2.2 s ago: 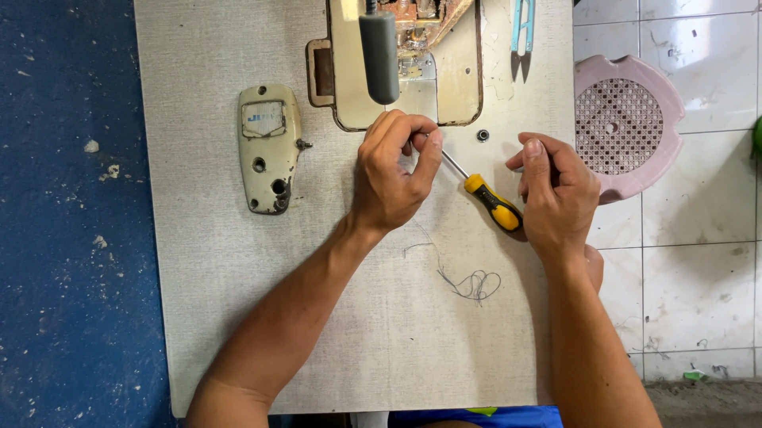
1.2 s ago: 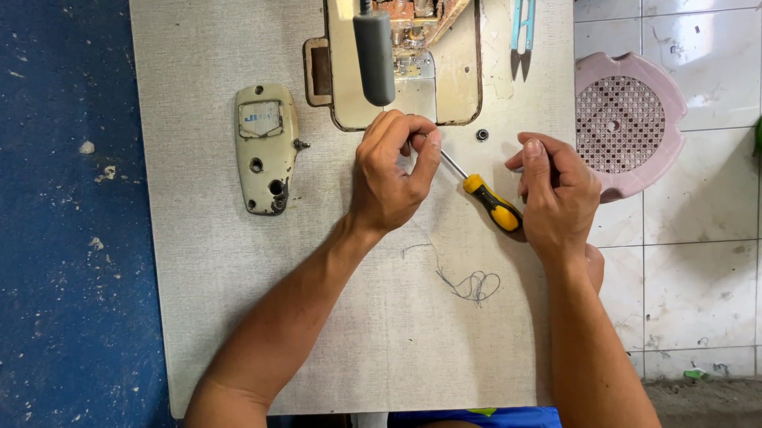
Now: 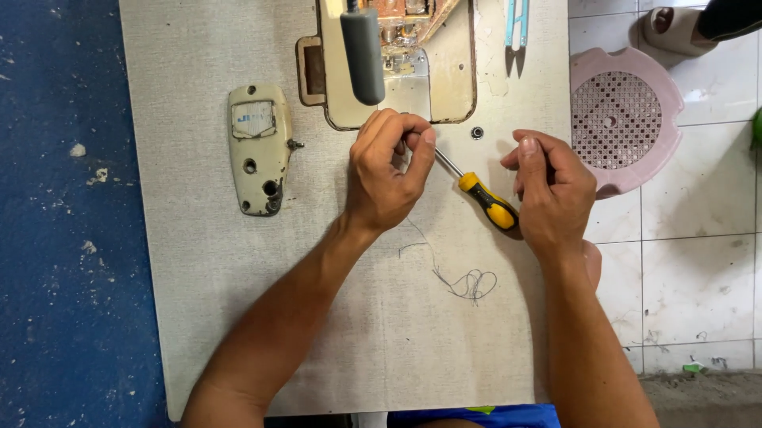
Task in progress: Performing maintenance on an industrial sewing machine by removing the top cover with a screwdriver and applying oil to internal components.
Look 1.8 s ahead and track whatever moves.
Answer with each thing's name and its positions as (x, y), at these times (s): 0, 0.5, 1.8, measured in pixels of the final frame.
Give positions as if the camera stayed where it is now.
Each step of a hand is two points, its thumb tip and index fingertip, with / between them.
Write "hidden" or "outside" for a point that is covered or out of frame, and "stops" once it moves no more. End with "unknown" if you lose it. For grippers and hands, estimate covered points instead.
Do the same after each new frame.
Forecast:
left hand: (431, 132)/(427, 136) (427, 126)/(426, 128) (385, 171)/(380, 168)
right hand: (534, 140)/(516, 135) (527, 138)/(516, 130) (536, 124)/(516, 133)

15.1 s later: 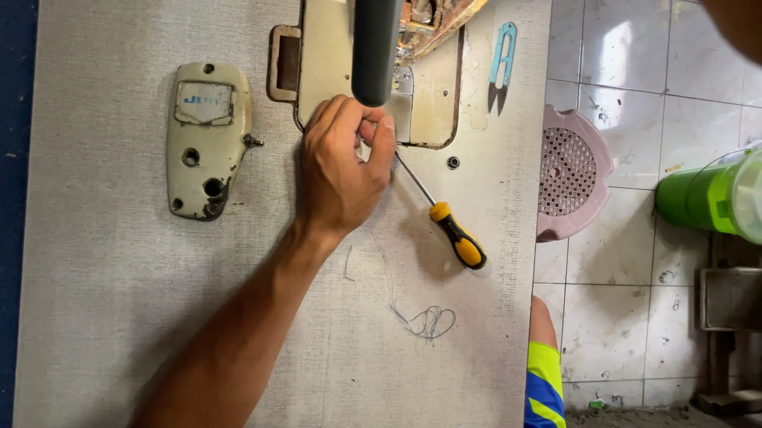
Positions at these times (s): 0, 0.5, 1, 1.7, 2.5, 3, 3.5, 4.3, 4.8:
green oil bottle with red nozzle: hidden (489, 186) (473, 178) (468, 179) (461, 197) (459, 198) (462, 191) (463, 170) (469, 160)
left hand: (385, 120)/(379, 132) (386, 121)/(385, 131) (387, 122)/(386, 131) (385, 122)/(388, 133) (392, 125)/(391, 136) (392, 123)/(391, 135) (392, 123)/(392, 134) (393, 121)/(392, 133) (362, 115)/(365, 96)

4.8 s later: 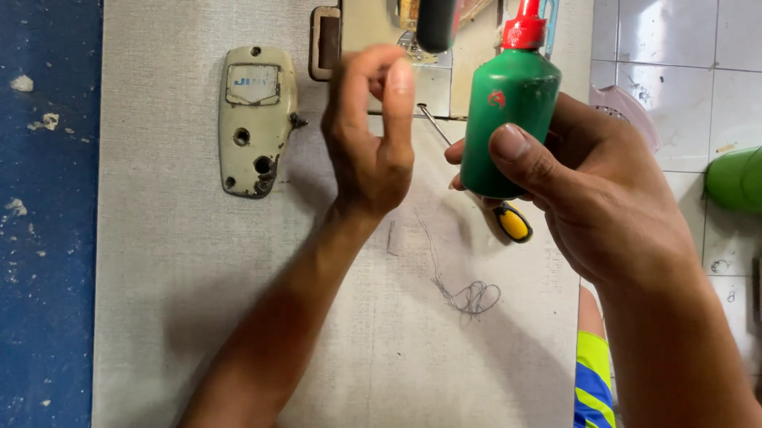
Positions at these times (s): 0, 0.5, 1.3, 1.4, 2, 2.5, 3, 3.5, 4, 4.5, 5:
green oil bottle with red nozzle: (510, 114) (519, 149) (528, 54) (533, 38) (559, 14) (575, 32) (539, 69) (548, 15) (553, 4) (552, 50) (511, 120)
left hand: (399, 76)/(400, 59) (452, 10)/(412, 49) (395, 67)/(402, 59) (402, 68)/(408, 68) (416, 77)/(417, 89) (412, 77)/(415, 89) (411, 71)/(417, 82) (403, 75)/(405, 91) (403, 71)/(409, 83) (404, 72)/(406, 89) (410, 64)/(413, 75)
right hand: (502, 130)/(474, 131) (513, 168)/(487, 147) (511, 38)/(487, 93) (520, 19)/(490, 76) outside/(541, 18) outside/(556, 11) (533, 58)/(509, 107) outside/(519, 85) outside/(535, 70) (543, 39)/(526, 106) (488, 142)/(495, 115)

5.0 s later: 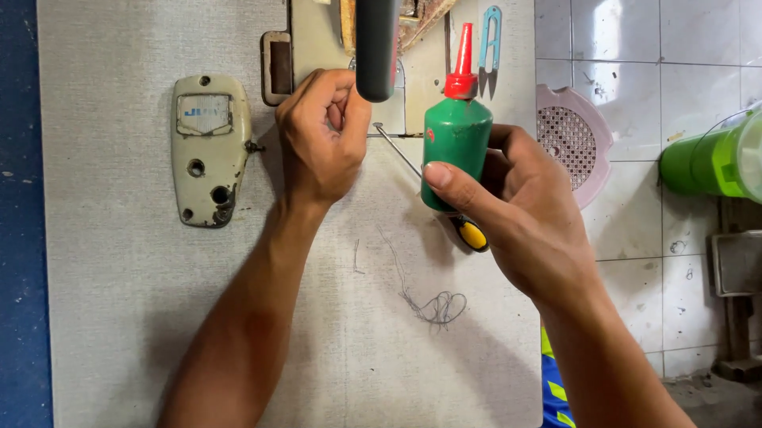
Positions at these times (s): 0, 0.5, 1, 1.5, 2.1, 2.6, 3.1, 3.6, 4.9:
green oil bottle with red nozzle: (456, 145) (453, 143) (448, 135) (447, 134) (444, 135) (440, 133) (440, 133) (467, 132) (432, 122)
left hand: (358, 91)/(363, 100) (355, 91)/(360, 105) (356, 89)/(359, 105) (356, 89)/(349, 117) (359, 85)/(366, 96) (360, 85)/(365, 98) (357, 92)/(365, 101) (361, 93)/(368, 98) (367, 92)/(374, 103)
right hand: (433, 170)/(444, 138) (434, 165)/(442, 142) (424, 162)/(429, 150) (426, 157)/(429, 152) (422, 160)/(426, 166) (417, 155)/(425, 168) (416, 156)/(425, 172) (441, 160)/(444, 160) (416, 142)/(411, 166)

